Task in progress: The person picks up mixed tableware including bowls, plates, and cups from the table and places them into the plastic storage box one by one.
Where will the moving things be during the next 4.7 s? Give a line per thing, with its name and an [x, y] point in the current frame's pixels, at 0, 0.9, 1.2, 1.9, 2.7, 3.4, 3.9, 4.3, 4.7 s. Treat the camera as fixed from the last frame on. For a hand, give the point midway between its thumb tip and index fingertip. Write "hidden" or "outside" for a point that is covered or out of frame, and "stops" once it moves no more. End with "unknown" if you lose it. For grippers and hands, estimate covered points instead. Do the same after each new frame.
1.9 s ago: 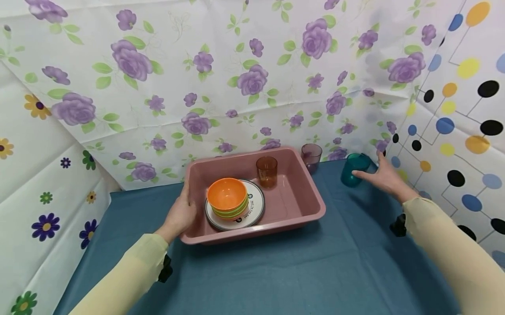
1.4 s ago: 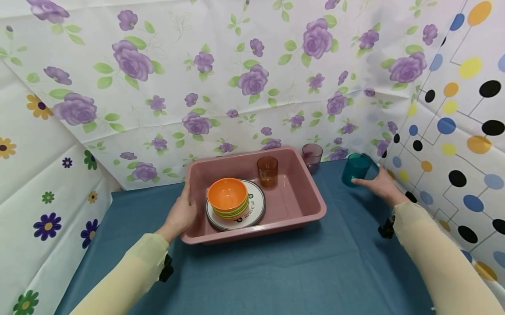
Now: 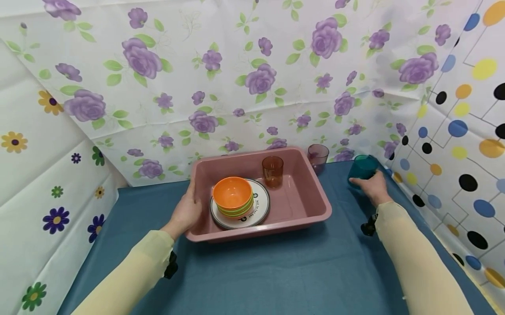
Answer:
teal translucent cup: [362, 171] [363, 171] [365, 172] [369, 164] [352, 155] [321, 154] [296, 161] [275, 168] [257, 174]
right hand: [356, 173] [358, 173] [360, 173] [363, 165] [345, 155] [314, 157] [290, 164] [267, 173] [254, 179]

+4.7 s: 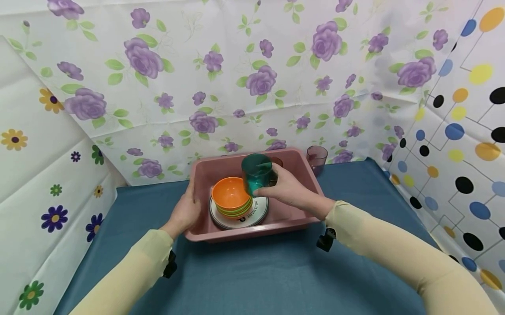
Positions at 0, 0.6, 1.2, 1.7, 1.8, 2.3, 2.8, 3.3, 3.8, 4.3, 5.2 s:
teal translucent cup: [257, 174] [256, 176] [253, 177] [251, 179] [250, 179] [248, 181] [251, 182] [259, 183] [269, 182] [281, 176] [288, 175]
left hand: [195, 183] [204, 172] [250, 173] [251, 175] [251, 175] [248, 176] [251, 178] [257, 177] [268, 175] [280, 169] [287, 173]
right hand: [254, 179] [252, 181] [251, 181] [249, 185] [249, 185] [279, 171] [303, 169] stops

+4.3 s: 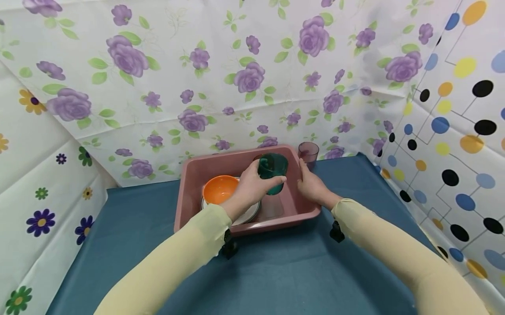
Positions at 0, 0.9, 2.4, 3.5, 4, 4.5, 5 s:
teal translucent cup: [272, 173] [280, 172] [280, 185] stops
left hand: [270, 167] [277, 170] [276, 186] [273, 186] [256, 163] [186, 174] [180, 182]

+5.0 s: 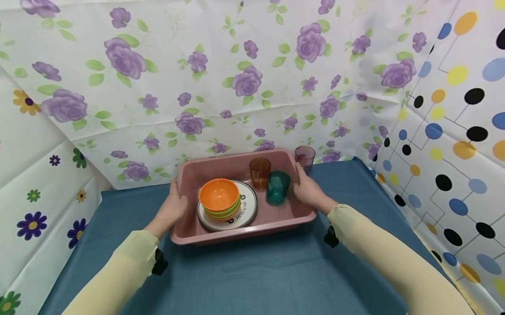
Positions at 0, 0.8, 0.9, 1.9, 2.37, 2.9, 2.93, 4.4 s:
purple translucent cup: [305, 158] [305, 158] [305, 158] [305, 158] [304, 158] [304, 159] [304, 159] [317, 169]
right hand: [293, 171] [292, 170] [293, 169] [307, 162] [304, 160] [301, 159] [301, 159] [313, 170]

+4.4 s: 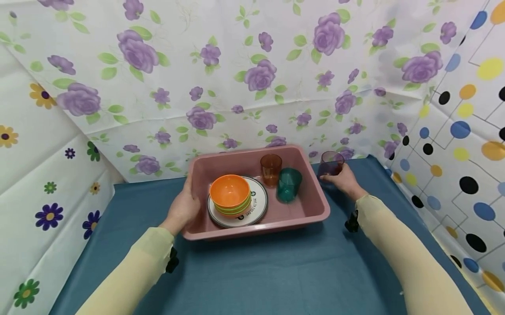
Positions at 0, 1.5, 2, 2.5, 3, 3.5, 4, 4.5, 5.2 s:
purple translucent cup: [330, 167] [334, 153] [305, 159] [275, 167] [261, 172] [261, 175] [258, 178] [257, 180] [254, 181]
left hand: [192, 180] [193, 181] [193, 181] [193, 182] [192, 181] [220, 166] [254, 170] [257, 174] [257, 174]
right hand: [325, 168] [325, 157] [299, 163] [269, 174] [257, 179] [256, 180] [255, 183] [255, 186] [288, 164]

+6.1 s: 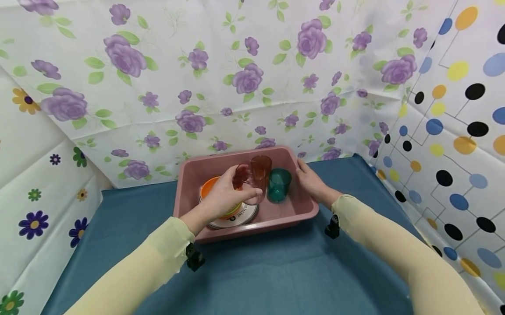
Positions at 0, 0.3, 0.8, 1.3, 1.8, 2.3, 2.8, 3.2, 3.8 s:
purple translucent cup: [249, 183] [252, 184] [267, 186] [276, 194] [277, 200] [277, 201] [278, 203] [279, 204] hidden
left hand: [251, 177] [253, 178] [270, 179] [278, 188] [277, 196] [275, 201] [276, 203] [276, 207] unknown

